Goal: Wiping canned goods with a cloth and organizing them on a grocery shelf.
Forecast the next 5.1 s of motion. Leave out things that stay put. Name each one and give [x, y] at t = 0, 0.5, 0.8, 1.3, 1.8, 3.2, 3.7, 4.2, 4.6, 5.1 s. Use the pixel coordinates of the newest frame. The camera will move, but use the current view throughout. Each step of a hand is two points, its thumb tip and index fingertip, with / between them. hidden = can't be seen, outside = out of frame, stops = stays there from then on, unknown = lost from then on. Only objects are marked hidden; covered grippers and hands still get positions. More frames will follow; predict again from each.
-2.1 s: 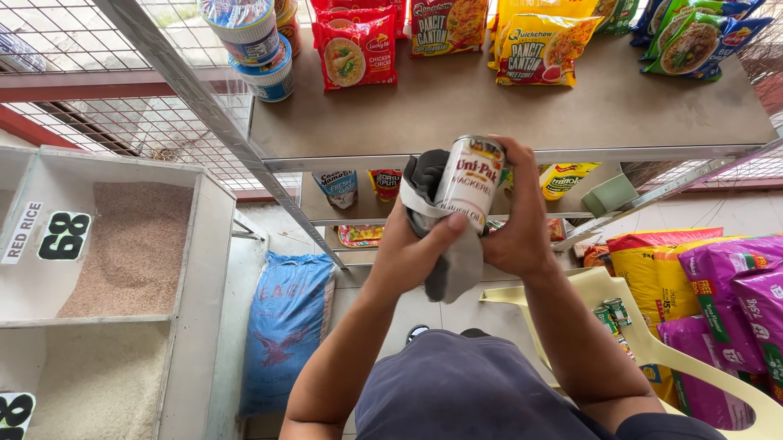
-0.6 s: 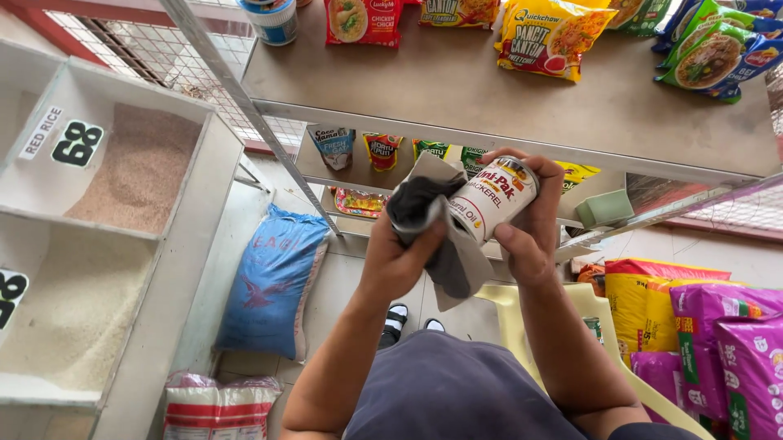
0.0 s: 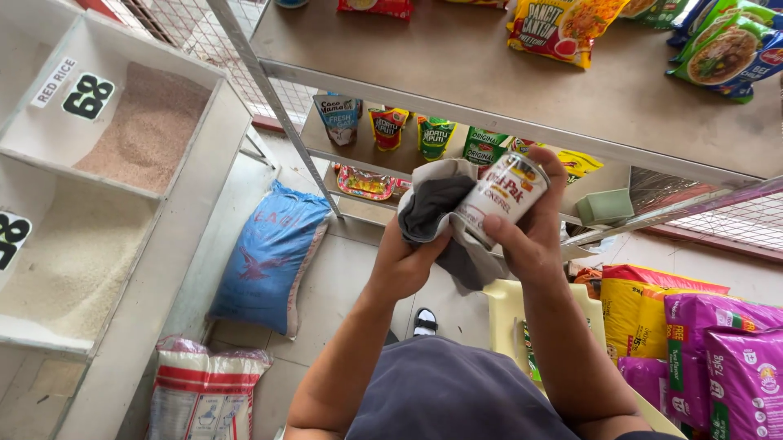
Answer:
white Uni-Pak mackerel can: [503, 197] [473, 197] [441, 186] [435, 182] [428, 174] hidden hidden hidden hidden hidden
grey wiping cloth: [445, 222] [430, 163] [408, 165] [406, 183] [397, 181] [316, 255] [312, 268] [349, 265] [396, 320] [392, 334]
green 555 sardines can: hidden hidden hidden hidden hidden hidden hidden [549, 365] [549, 365] [542, 349]
left hand: [450, 229]/[455, 195] [445, 184]/[444, 149] [426, 177]/[426, 138] [418, 170]/[428, 138] [403, 154]/[418, 138] [298, 231]/[311, 224] [292, 256]/[299, 247] [349, 236]/[355, 233] [406, 303]/[404, 300] [393, 332]/[393, 318]
right hand: [492, 221]/[535, 150] [449, 225]/[486, 157] [432, 213]/[440, 149] [418, 206]/[427, 147] [412, 201]/[426, 129] unknown

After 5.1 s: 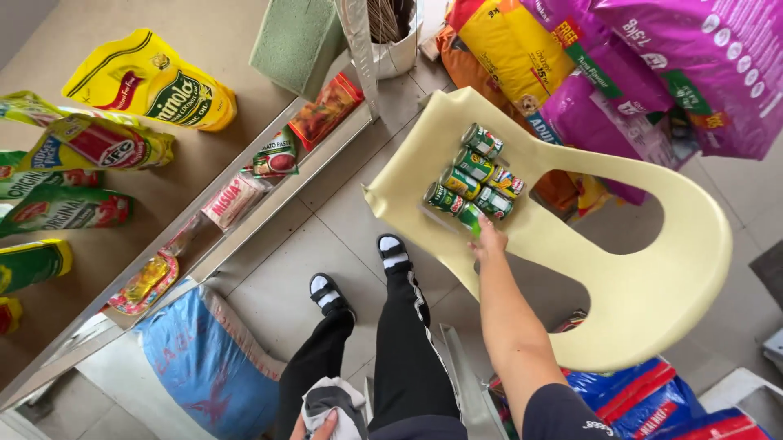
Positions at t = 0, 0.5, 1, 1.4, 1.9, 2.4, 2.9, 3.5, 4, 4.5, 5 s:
grey wiping cloth: [335, 408] [322, 411] outside outside outside outside outside hidden hidden hidden outside
green 555 sardines can: [472, 218] [448, 251] outside hidden hidden hidden hidden hidden hidden hidden hidden
left hand: [332, 410]/[323, 389] [300, 414]/[294, 392] outside outside outside unknown
right hand: [479, 211]/[481, 218] [448, 242]/[474, 244] outside unknown

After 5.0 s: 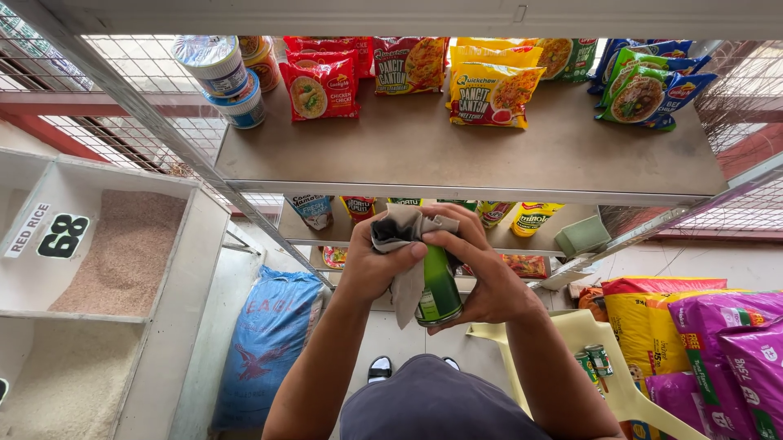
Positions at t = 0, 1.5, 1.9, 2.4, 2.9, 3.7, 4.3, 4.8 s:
grey wiping cloth: [404, 251] [412, 241] [434, 286] [417, 281] [437, 311] [486, 374] [560, 375] [619, 407]
green 555 sardines can: [437, 282] [448, 268] [459, 250] [444, 283] [457, 333] [545, 333] [620, 367] [687, 365]
left hand: [423, 249]/[425, 224] [434, 236]/[428, 212] [454, 252]/[455, 231] [430, 253]/[442, 245] [461, 296]/[473, 293] [526, 341]/[539, 336] [614, 347]/[620, 347] [676, 411]/[668, 371]
right hand: [429, 334]/[424, 236] [430, 321]/[450, 220] [439, 296]/[469, 210] [414, 326]/[448, 235] [420, 364]/[479, 292] [502, 357]/[588, 312] [577, 405]/[669, 344] [650, 401]/[752, 355]

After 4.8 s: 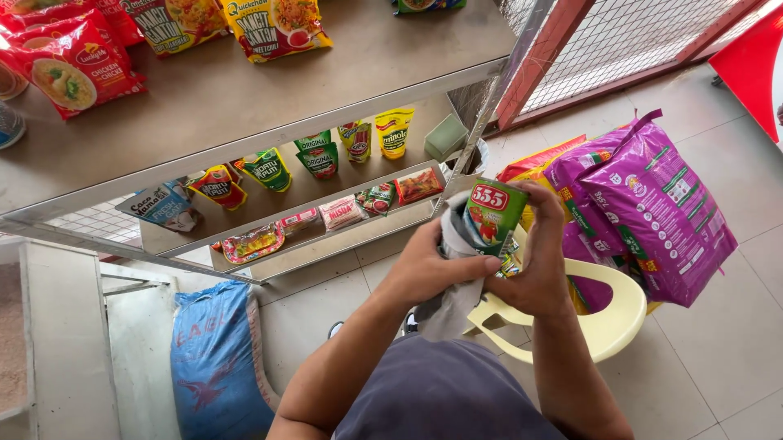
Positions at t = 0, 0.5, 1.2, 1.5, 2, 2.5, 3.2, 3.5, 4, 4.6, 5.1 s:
grey wiping cloth: [455, 281] [473, 252] [453, 256] [440, 265] [379, 261] [335, 297] [292, 301] [313, 281] [244, 287] [300, 260] [341, 254]
green 555 sardines can: [492, 220] [520, 214] [491, 215] [456, 216] [407, 227] [337, 245] [272, 234] [230, 229] [259, 245] [287, 270] [329, 264]
left hand: [490, 263]/[489, 233] [498, 253]/[482, 206] [457, 245]/[446, 213] [453, 259]/[423, 211] [388, 270]/[372, 217] [333, 255]/[346, 225] [282, 254]/[279, 206] [255, 237]/[244, 205] [239, 229]/[302, 231] [249, 221]/[318, 224] [295, 193]/[361, 206]
right hand: [476, 265]/[526, 189] [549, 237]/[544, 181] [504, 232]/[499, 184] [471, 230]/[465, 182] [414, 236]/[407, 178] [322, 257]/[332, 194] [315, 256]/[325, 230] [335, 253]/[344, 241] [235, 320]/[240, 272] [284, 272]/[287, 231] [324, 263]/[326, 227]

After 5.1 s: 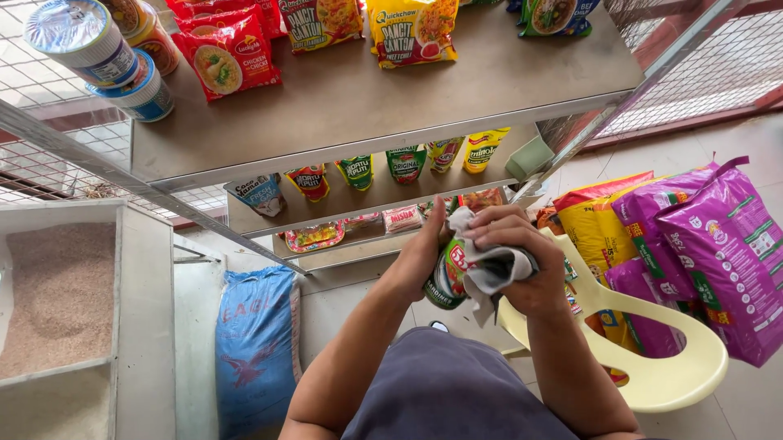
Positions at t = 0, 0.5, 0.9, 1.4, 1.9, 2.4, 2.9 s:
grey wiping cloth: [492, 266] [536, 252] [575, 253] [589, 257] [578, 245] [484, 264] [462, 264]
green 555 sardines can: [451, 271] [498, 255] [531, 266] [533, 273] [515, 267] [453, 268] [415, 287]
left hand: [433, 200]/[485, 219] [477, 195]/[526, 229] [518, 210]/[543, 236] [512, 213]/[557, 239] [490, 207]/[541, 237] [434, 209]/[481, 232] [390, 225]/[445, 257]
right hand: [471, 272]/[479, 238] [524, 251]/[531, 216] [561, 246]/[582, 229] [571, 249]/[591, 239] [556, 247]/[576, 225] [466, 264]/[490, 241] [451, 273]/[462, 247]

